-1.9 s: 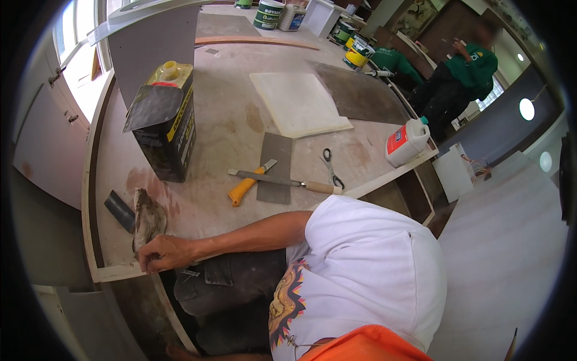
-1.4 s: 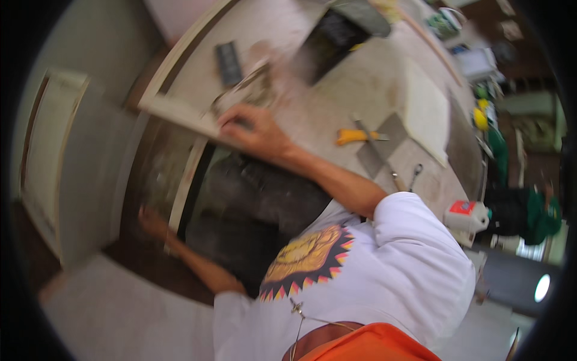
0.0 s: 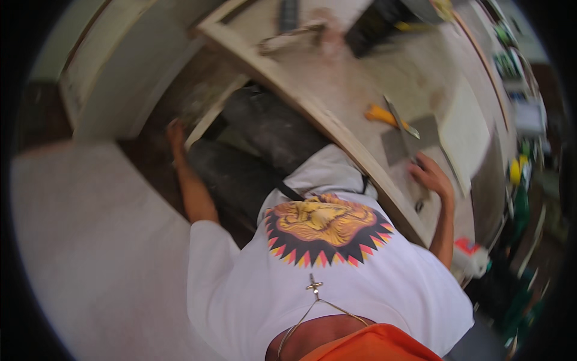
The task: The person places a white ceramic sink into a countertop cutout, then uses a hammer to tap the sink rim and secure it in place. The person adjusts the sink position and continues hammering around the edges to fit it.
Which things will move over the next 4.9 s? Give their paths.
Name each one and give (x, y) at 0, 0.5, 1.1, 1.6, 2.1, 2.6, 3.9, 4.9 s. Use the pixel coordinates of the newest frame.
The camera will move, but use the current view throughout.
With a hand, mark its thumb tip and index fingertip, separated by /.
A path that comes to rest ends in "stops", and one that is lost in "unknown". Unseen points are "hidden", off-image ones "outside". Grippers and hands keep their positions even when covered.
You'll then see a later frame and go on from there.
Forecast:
metal file with wooden handle: (405, 144) (345, 84) (216, 144) (204, 129) (198, 123) (197, 128) (187, 141) (180, 162)
left hand: (179, 120)/(176, 119) (187, 113)/(186, 108) (178, 136)/(189, 120) (170, 144)/(162, 144) (176, 155)/(166, 154) (177, 154)/(167, 153) (173, 163)/(165, 160) (207, 171)/(200, 166)
right hand: (411, 168)/(417, 167) (319, 104)/(305, 101) (219, 141)/(200, 135) (190, 127)/(187, 122) (185, 124)/(182, 120) (183, 123)/(181, 122) (170, 135)/(171, 140) (163, 153)/(163, 158)

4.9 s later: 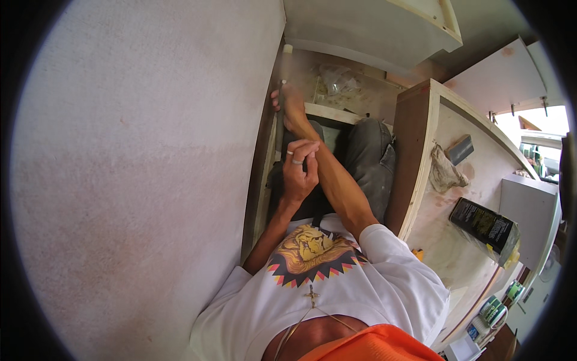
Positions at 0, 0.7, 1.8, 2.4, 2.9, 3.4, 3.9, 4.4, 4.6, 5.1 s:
metal file with wooden handle: (282, 101) (285, 97) (287, 90) (333, 108) (351, 109) (373, 113) (380, 117) (373, 117) (369, 113) (378, 117)
left hand: (312, 151)/(315, 143) (313, 150)/(318, 142) (306, 135)/(311, 126) (305, 127)/(308, 115) (295, 120)/(294, 109) stops
right hand: (286, 81)/(280, 83) (285, 73)/(279, 76) (293, 73)/(286, 77) (339, 86)/(332, 88) (361, 86)/(351, 87) (382, 93)/(370, 91) (391, 97)/(379, 94) (384, 97)/(373, 94) (377, 95)/(366, 94) (384, 98)/(377, 97)

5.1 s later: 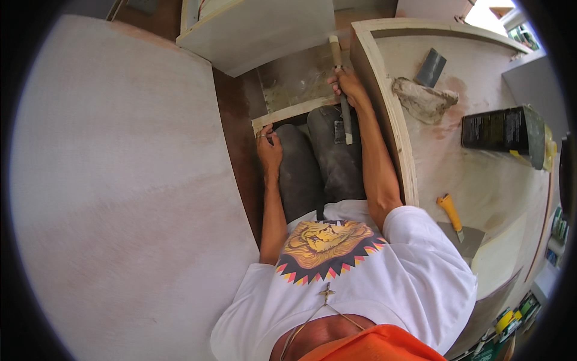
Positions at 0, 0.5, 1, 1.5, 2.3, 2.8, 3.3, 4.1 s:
metal file with wooden handle: (342, 89) (343, 86) (346, 81) (340, 86) (387, 85) (368, 80) (315, 102) (302, 106)
left hand: (273, 134)/(269, 127) (270, 135)/(266, 128) (271, 136)/(268, 128) (270, 137)/(267, 129) (330, 43)/(330, 41) (329, 47)/(331, 42) (273, 95)/(272, 91) (276, 109)/(274, 104)
right hand: (335, 70)/(330, 73) (337, 80)/(340, 78) (338, 79)/(341, 76) (336, 82)/(339, 75) (386, 75)/(381, 69) (366, 71)/(361, 65) (309, 87)/(306, 86) (289, 89)/(288, 83)

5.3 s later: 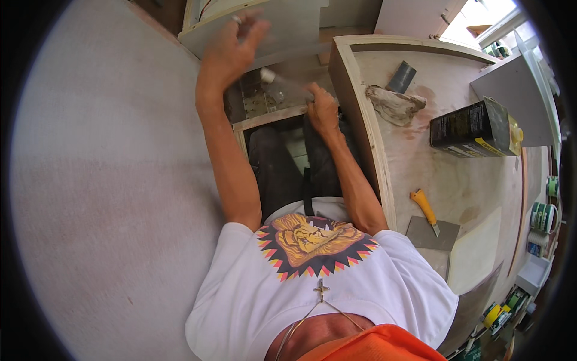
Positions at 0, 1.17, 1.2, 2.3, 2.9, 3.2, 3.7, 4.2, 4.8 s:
metal file with wooden handle: (301, 88) (327, 82) (327, 83) (327, 80) (326, 80) (324, 76) (323, 68) (324, 73) (327, 71)
left hand: (266, 29)/(260, 18) outside outside outside outside outside outside outside outside
right hand: (309, 95)/(308, 88) (321, 77)/(327, 75) (320, 77)/(327, 75) (317, 73)/(322, 72) (317, 74)/(323, 71) (319, 71)/(326, 67) (316, 66)/(321, 62) (316, 69)/(319, 70) (321, 66)/(325, 64)

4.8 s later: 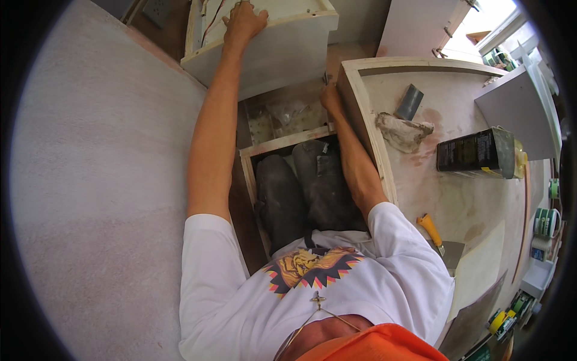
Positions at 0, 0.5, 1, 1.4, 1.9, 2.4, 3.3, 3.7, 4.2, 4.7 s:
metal file with wooden handle: (328, 94) (322, 100) (321, 81) (322, 82) (319, 77) (310, 94) (304, 103) (300, 102) (305, 108) (304, 109)
left hand: (263, 14)/outside (251, 20)/(239, 4) (256, 16)/(242, 0) (257, 16)/(244, 0) (250, 17)/(239, 3) stops
right hand: (322, 90)/(326, 86) (315, 94)/(319, 91) (315, 78)/(319, 73) (316, 78)/(325, 70) (315, 78)/(324, 73) (309, 89)/(309, 87) (305, 94)/(300, 96) (299, 91)/(294, 95) (304, 98)/(300, 99) (301, 100)/(299, 99)

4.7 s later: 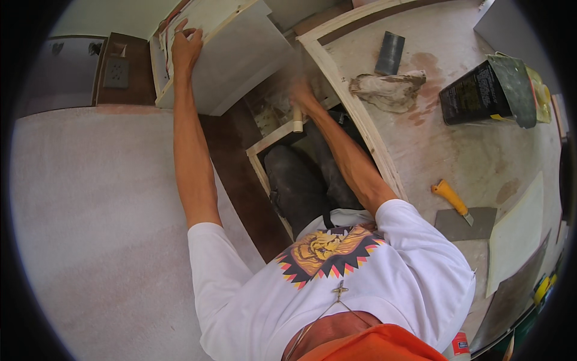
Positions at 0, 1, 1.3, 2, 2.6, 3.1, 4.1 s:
metal file with wooden handle: (298, 88) (303, 83) (301, 79) (295, 81) (290, 80) (291, 96) (290, 92)
right hand: (291, 81)/(290, 80) (293, 73)/(295, 72) (288, 71)/(289, 71) (288, 71)/(286, 74) (285, 67)/(285, 70) (285, 81)/(283, 83) (280, 78)/(278, 82)

